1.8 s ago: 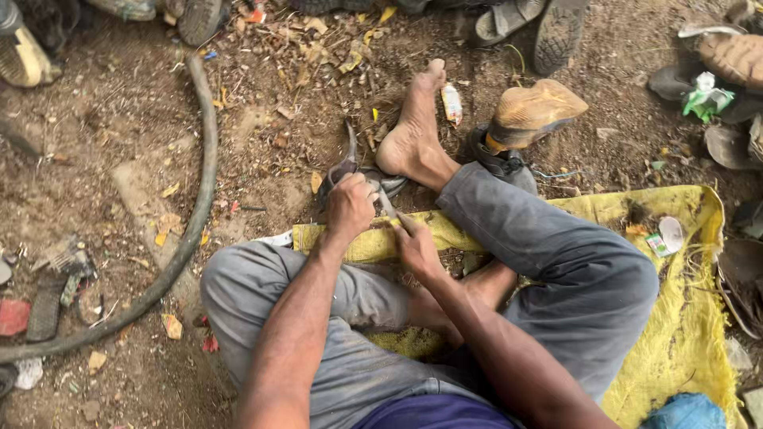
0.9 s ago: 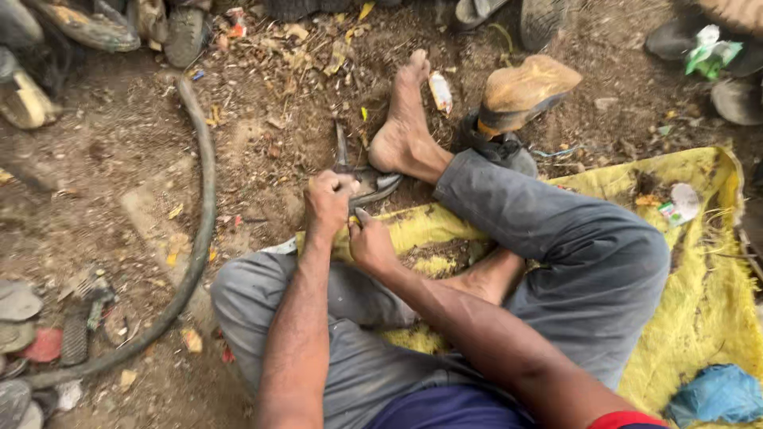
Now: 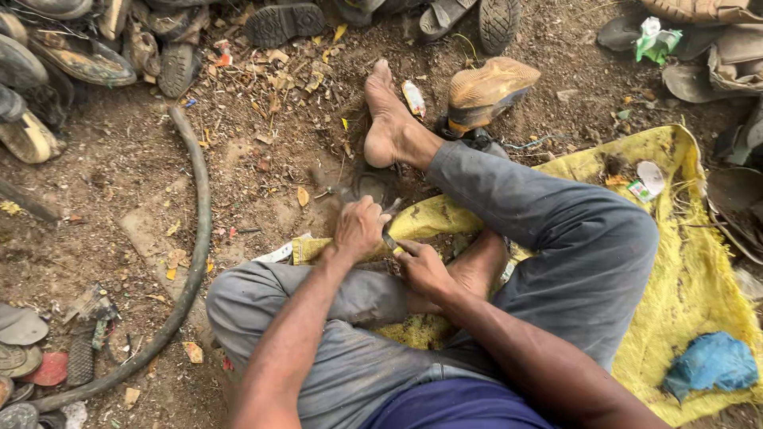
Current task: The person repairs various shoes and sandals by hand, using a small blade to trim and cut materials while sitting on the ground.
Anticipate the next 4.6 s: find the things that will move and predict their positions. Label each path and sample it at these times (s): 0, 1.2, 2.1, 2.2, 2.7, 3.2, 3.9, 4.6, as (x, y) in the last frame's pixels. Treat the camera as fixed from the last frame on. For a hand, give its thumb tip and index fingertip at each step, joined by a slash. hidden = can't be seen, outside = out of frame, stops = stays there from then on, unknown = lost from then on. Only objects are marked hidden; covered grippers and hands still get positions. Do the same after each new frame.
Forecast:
yellow-handled knife: (393, 247) (386, 255) (397, 205) (393, 203) (376, 224) (378, 227) (377, 239) (381, 245)
worn dark shoe upper: (372, 191) (394, 188) (356, 202) (353, 201) (357, 183) (337, 177) (349, 186) (368, 183)
left hand: (389, 219)/(377, 223) (388, 173)/(392, 183) (388, 194)/(383, 192) (383, 191)/(378, 186) (368, 183)/(364, 185) (346, 171)/(345, 175) (363, 216)/(339, 212) (379, 204)/(369, 204)
right hand: (396, 254)/(389, 246) (384, 255)/(385, 246) (394, 204)/(392, 202) (396, 210)/(394, 214) (377, 230)/(379, 228) (382, 240)/(385, 234) (381, 247)/(382, 245) (385, 253)/(386, 252)

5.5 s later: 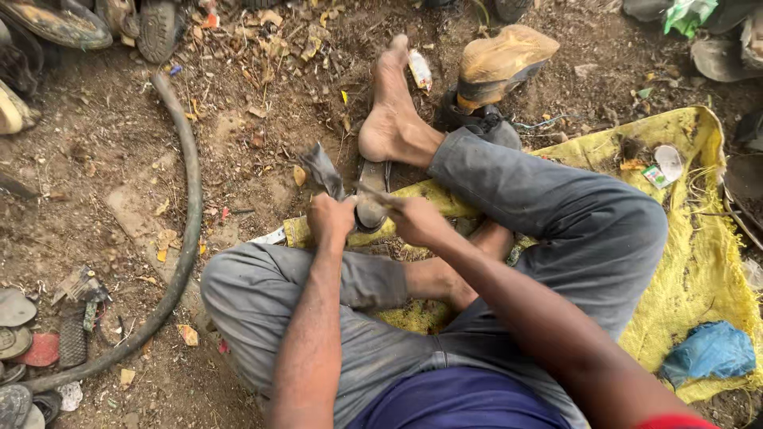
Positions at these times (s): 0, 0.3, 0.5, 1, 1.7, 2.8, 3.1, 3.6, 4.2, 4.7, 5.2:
yellow-handled knife: (379, 197) (381, 212) (381, 222) (392, 220) (409, 200) (387, 206) (382, 208) (383, 211) (359, 229) (434, 198) (428, 145)
worn dark shoe upper: (328, 181) (328, 182) (325, 186) (317, 197) (337, 169) hidden hidden hidden hidden hidden hidden
orange and gray sneaker: (503, 66) (503, 66) (503, 66) (503, 66) (503, 66) (503, 66) (503, 66) (388, 35) (289, 159) (264, 153) (354, 212)
left hand: (350, 198)/(334, 203) (349, 198)/(336, 211) (345, 199)/(331, 214) (330, 211)/(327, 222) (355, 189)/(341, 181) outside (572, 20)/outside (352, 59)/(368, 46) (295, 205)/(274, 194) (259, 216)/(271, 207) (266, 196)/(290, 196)
right hand: (393, 215)/(382, 199) (372, 213)/(379, 215) (391, 235)/(380, 222) (405, 230)/(387, 212) (418, 211)/(408, 193) (386, 228)/(377, 214) (392, 229)/(385, 215) (402, 227)/(391, 210) (371, 241)/(374, 228) (421, 206)/(424, 208) (403, 152)/(404, 148)

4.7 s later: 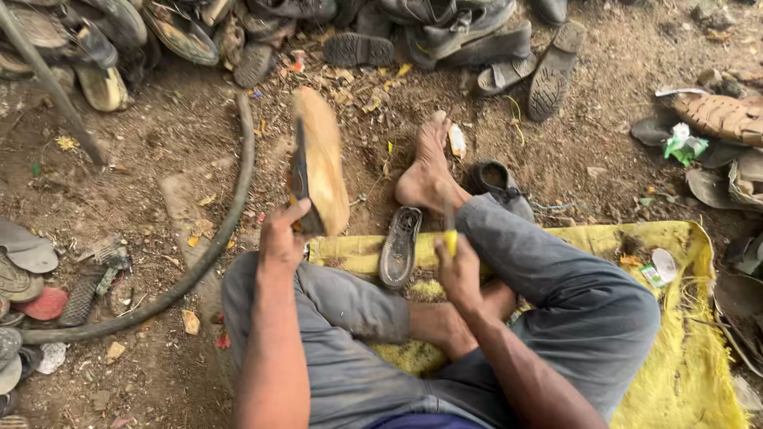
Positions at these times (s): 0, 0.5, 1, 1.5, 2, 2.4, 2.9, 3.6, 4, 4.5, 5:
yellow-handled knife: (449, 231) (453, 188) (428, 224) (473, 196) (488, 206) (460, 212) (473, 221) outside (490, 243) (497, 157) (403, 152)
gray shoe sole: (401, 247) (401, 247) (401, 247) (401, 247) (401, 247) (401, 247) (401, 247) (396, 235) (228, 260) hidden hidden
orange and gray sneaker: (318, 162) (372, 233) (377, 259) (380, 220) (381, 211) (381, 220) (393, 234) hidden hidden hidden hidden
black lace-up shoe: (501, 189) (501, 189) (501, 189) (501, 189) (501, 189) (501, 189) (501, 189) (501, 189) (501, 189) (471, 169) (405, 159)
left hand: (306, 205)/(315, 202) (311, 194)/(328, 202) (353, 200)/(370, 221) (332, 189)/(341, 180) (315, 170)/(357, 181) (305, 186)/(330, 188) (311, 195)/(350, 202) (390, 244)/(383, 251) (225, 268)/(236, 267) (236, 180)/(235, 172) (364, 197)/(333, 155)
right hand: (437, 235)/(439, 239) (433, 188)/(431, 188) (413, 240)/(404, 242) (456, 195)/(446, 195) (448, 220)/(444, 197) (437, 231)/(442, 199) (450, 233)/(449, 212) (498, 181)/(499, 171) (472, 245)/(466, 244) (492, 158)/(498, 152) (415, 168)/(416, 146)

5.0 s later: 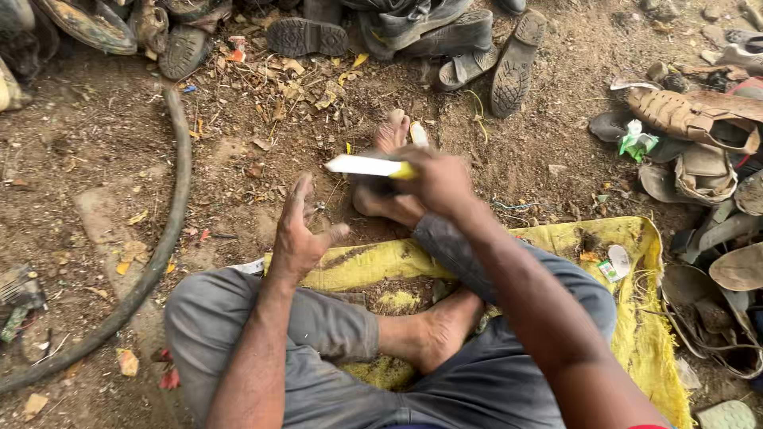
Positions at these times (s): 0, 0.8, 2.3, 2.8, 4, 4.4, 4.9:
yellow-handled knife: (381, 168) (401, 238) (352, 240) (354, 244) (369, 260) (366, 261) (365, 251)
black lace-up shoe: (384, 176) (336, 213) (344, 223) (339, 218) (347, 223) stops
left hand: (343, 227)/(304, 181) (331, 240)/(319, 231) (341, 240)/(330, 240) (335, 238)/(329, 240) outside/(748, 410) (359, 238)/(348, 228) (367, 249)/(355, 248)
right hand: (395, 186)/(394, 161) (404, 249)/(400, 266) (367, 256)/(369, 255) (371, 267)/(373, 264) (384, 282)/(383, 275) (378, 277)/(380, 283) (371, 263)/(375, 263)

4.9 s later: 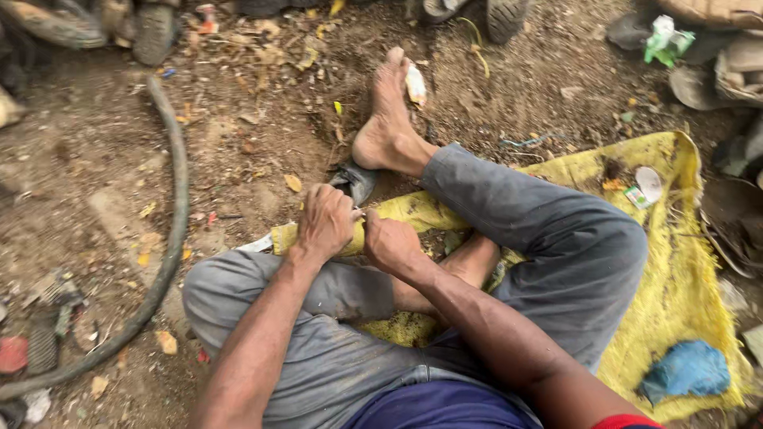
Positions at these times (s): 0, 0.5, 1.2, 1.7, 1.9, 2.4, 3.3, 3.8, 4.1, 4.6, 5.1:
yellow-handled knife: (362, 214) (362, 219) (366, 228) (360, 214) (354, 220) (356, 246) (375, 245) (390, 253) (402, 237) (396, 230) (390, 224)
black lace-up shoe: (347, 188) (346, 181) (345, 186) (346, 183) (343, 183) (351, 182) (373, 193) (390, 198) (394, 193) (405, 191) (368, 187)
left hand: (362, 213)/(349, 213) (350, 195)/(344, 204) (353, 205)/(341, 209) (347, 196)/(341, 202) (349, 197)/(341, 203) (355, 200)/(350, 207) (379, 193)/(385, 206) (397, 223)/(393, 208) (407, 220)/(399, 214) (425, 202)/(421, 194) (387, 219)/(385, 215)
right hand: (369, 226)/(375, 225) (374, 238)/(377, 238) (380, 240)/(383, 245) (365, 223)/(374, 229) (355, 219)/(362, 229) (355, 245)/(354, 253) (373, 245)/(370, 263) (385, 258)/(382, 276) (393, 238)/(395, 256) (392, 219)/(386, 223) (386, 224)/(387, 233)

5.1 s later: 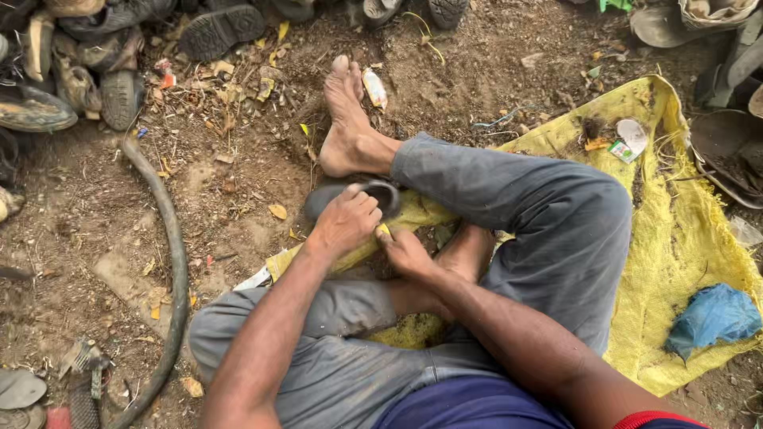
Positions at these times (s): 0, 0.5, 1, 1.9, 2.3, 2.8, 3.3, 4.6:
yellow-handled knife: (383, 230) (375, 223) (373, 234) (362, 224) (357, 259) (371, 283) (369, 283) (349, 254)
black lace-up shoe: (353, 199) (347, 202) (348, 205) (345, 212) (343, 205) (346, 206) (344, 199) (294, 233)
left hand: (376, 228)/(372, 224) (372, 198)/(366, 198) (367, 199)/(362, 201) (349, 196)/(342, 202) (343, 191)/(337, 197) (332, 187)/(338, 195) (341, 190)/(346, 202) (303, 235)/(287, 243)
right hand: (378, 231)/(382, 239) (375, 226)/(384, 225) (376, 244)/(384, 244) (363, 226)/(371, 230) (360, 267)/(368, 267) (372, 290)/(376, 307) (368, 286)/(374, 296) (362, 273)/(371, 271)

